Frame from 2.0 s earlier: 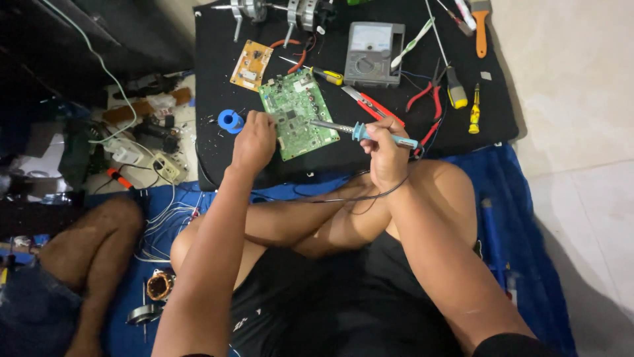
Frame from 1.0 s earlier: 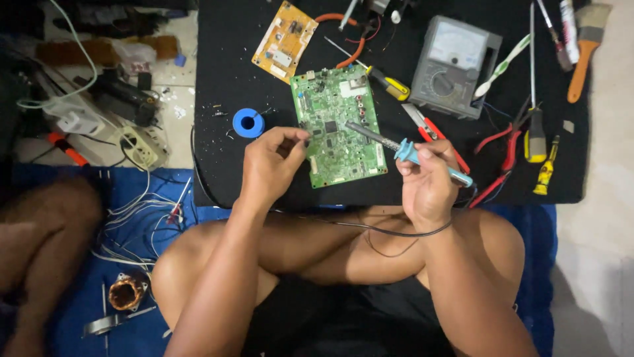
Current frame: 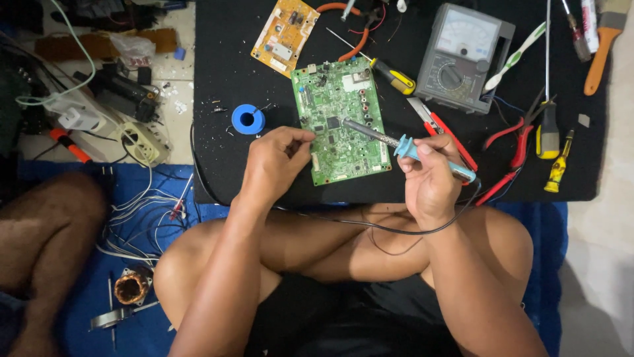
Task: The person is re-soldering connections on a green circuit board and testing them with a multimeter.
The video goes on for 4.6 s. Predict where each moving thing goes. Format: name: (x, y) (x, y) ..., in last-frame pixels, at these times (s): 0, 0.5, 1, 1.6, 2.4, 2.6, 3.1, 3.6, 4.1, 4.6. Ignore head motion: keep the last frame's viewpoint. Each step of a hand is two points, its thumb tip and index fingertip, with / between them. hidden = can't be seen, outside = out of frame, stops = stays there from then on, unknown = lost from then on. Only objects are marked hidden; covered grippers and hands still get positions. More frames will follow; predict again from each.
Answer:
light blue soldering iron: (406, 148) (401, 150) (395, 156) (391, 159) stops
right hand: (422, 147)/(420, 145) (416, 150)/(414, 148) (407, 154)/(407, 154) (402, 157)/(400, 157) (398, 157)/(397, 158) (397, 158)/(396, 159) (398, 158)/(396, 158) (396, 158)/(395, 159) (397, 156)/(395, 159) (402, 157)/(400, 158)

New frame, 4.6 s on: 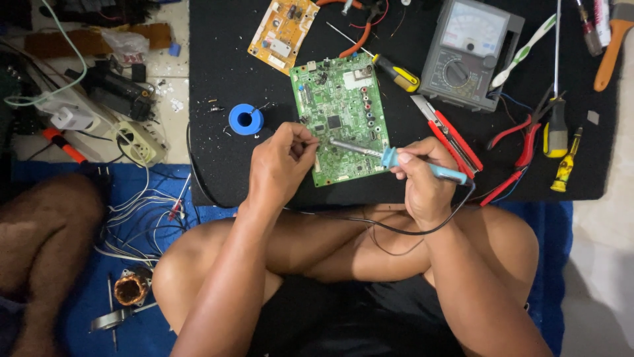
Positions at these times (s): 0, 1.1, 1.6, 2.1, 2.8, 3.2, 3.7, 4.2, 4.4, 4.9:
light blue soldering iron: (393, 158) (395, 154) (395, 154) (396, 153) (396, 153) (396, 152) (395, 153) (398, 150) (401, 152) (436, 179)
left hand: (315, 149)/(308, 140) (314, 147)/(307, 139) (313, 148)/(307, 139) (310, 146)/(307, 136) (311, 143)/(307, 133) (313, 145)/(309, 134) (314, 148)/(312, 135) (315, 147)/(313, 138) (319, 151)/(314, 141) (321, 172)/(313, 158)
right hand: (405, 155)/(403, 156) (409, 151)/(407, 151) (408, 151)/(407, 151) (410, 151)/(408, 149) (410, 149)/(409, 149) (410, 150)/(408, 147) (410, 150)/(407, 149) (412, 147)/(410, 147) (415, 151)/(413, 149) (449, 184)/(446, 178)

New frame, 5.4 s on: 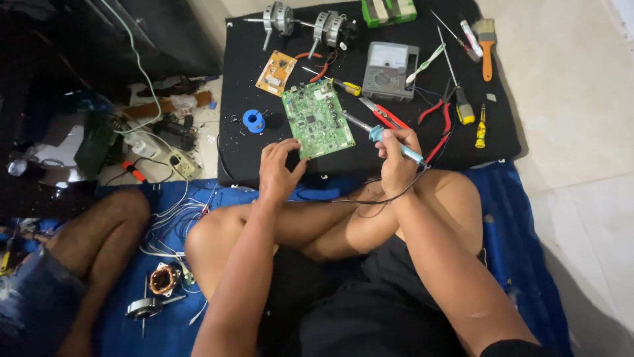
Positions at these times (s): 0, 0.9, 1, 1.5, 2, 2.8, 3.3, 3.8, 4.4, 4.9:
light blue soldering iron: (378, 135) (383, 138) (380, 140) (378, 137) (364, 125) (374, 118) (363, 133) (356, 139) (355, 135) (346, 141)
tiny electronic component: hidden hidden hidden hidden hidden hidden (321, 154) (337, 162) stops
left hand: (308, 162)/(299, 146) (302, 167)/(297, 160) (298, 165)/(294, 159) (255, 153)/(254, 145) (230, 132)/(224, 120) (224, 121)/(220, 115) (318, 156)/(318, 152) (329, 162)/(326, 155) (336, 166)/(332, 158) (339, 169)/(335, 163)
right hand: (386, 131)/(385, 134) (390, 135)/(390, 138) (388, 137)/(388, 139) (388, 135)/(386, 137) (378, 122)/(377, 123) (388, 115)/(387, 117) (358, 146)/(363, 137) (345, 159)/(352, 144) (345, 154)/(351, 141) (346, 154)/(341, 145)

